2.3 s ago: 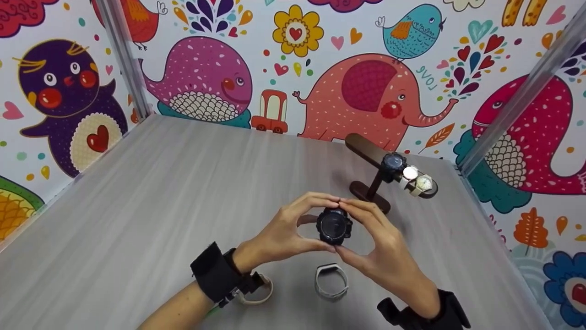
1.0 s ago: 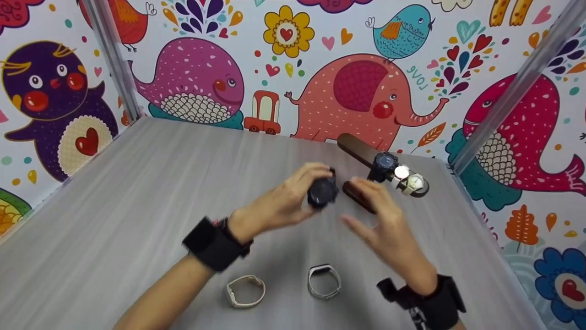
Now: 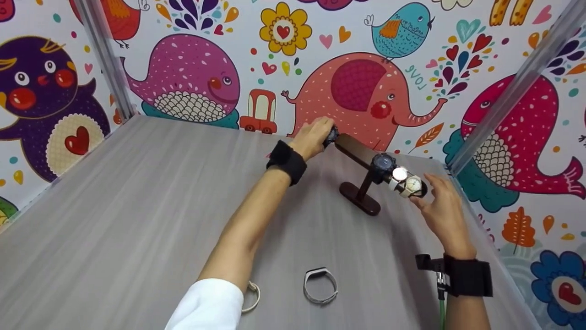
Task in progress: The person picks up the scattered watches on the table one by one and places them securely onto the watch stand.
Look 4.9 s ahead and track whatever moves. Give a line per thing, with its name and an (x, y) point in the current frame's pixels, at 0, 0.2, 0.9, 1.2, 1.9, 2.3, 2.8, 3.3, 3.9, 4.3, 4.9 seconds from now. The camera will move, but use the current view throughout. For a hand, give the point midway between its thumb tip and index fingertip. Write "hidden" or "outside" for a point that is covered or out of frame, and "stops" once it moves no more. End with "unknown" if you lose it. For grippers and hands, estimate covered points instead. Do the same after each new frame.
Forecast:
chunky black watch: (331, 137) (337, 138) (348, 143) (361, 151) (368, 158) (365, 154) stops
light gray fitness band with black screen: (320, 286) (320, 286) (320, 286) (320, 286) (320, 286) (320, 286) (320, 286) (320, 286) (317, 278) (314, 277) (318, 263)
left hand: (329, 140) (334, 140) (347, 148) (360, 157) (370, 158) (362, 173) (337, 232) (300, 279) (310, 304) (309, 302) (307, 266)
right hand: (419, 190) (417, 191) (416, 192) (416, 192) (416, 192) (418, 188) (385, 196) (317, 273) (318, 295) (318, 290) (318, 270)

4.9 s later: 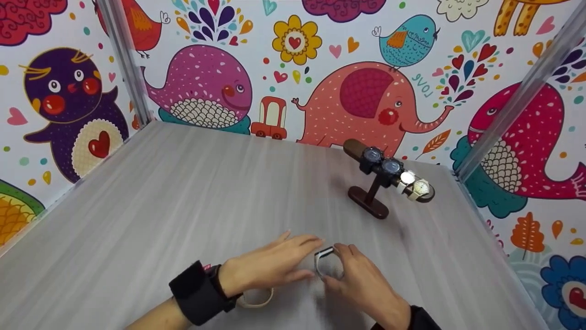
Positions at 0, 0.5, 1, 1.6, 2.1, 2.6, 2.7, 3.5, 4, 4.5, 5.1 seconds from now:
light gray fitness band with black screen: (328, 262) (338, 233) (340, 228) (339, 229) (343, 212) (339, 172) (336, 165) (335, 143) (342, 143) (349, 144) (356, 147)
left hand: (318, 264) (328, 233) (337, 232) (342, 237) (345, 219) (341, 178) (340, 171) (338, 149) (343, 149) (352, 148) (358, 152)
right hand: (327, 269) (342, 239) (344, 235) (346, 236) (355, 221) (403, 192) (411, 189) (423, 194) stops

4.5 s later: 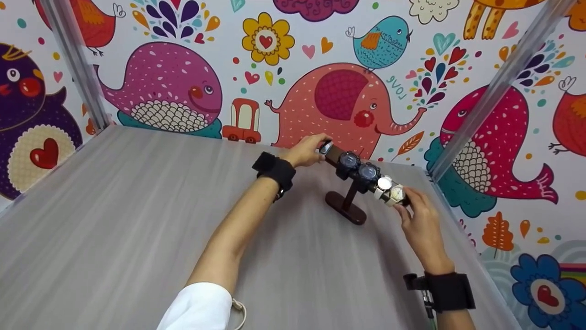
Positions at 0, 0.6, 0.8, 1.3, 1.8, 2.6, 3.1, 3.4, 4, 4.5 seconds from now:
light gray fitness band with black screen: (325, 149) (332, 152) (334, 155) stops
cream watch with white dial: (235, 314) (235, 314) (235, 314) (235, 314) (235, 314) (235, 314) (235, 314) (229, 318) (245, 307) (280, 268)
left hand: (328, 153) (335, 157) (337, 159) (337, 157) (316, 175) (265, 245) (239, 306) (231, 329) (230, 329) (267, 293)
right hand: (400, 200) (399, 201) (399, 201) (401, 200) (399, 195) (340, 224) (292, 270) (276, 294) (275, 298) (283, 293)

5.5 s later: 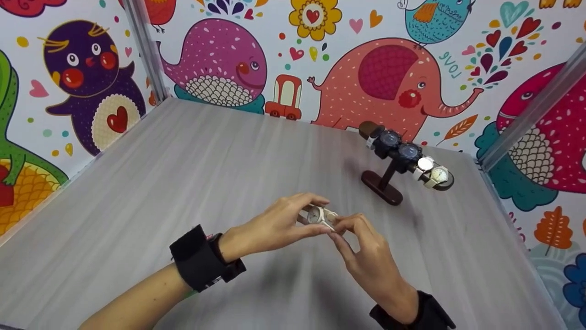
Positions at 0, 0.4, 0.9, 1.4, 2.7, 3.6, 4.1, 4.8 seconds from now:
cream watch with white dial: (319, 216) (324, 212) (333, 202) (340, 186) (358, 120) (362, 124) (364, 125) (368, 127)
left hand: (328, 222) (330, 218) (336, 207) (341, 193) (357, 125) (361, 130) (365, 131) (371, 133)
right hand: (333, 238) (336, 236) (339, 230) (354, 211) (440, 179) stops

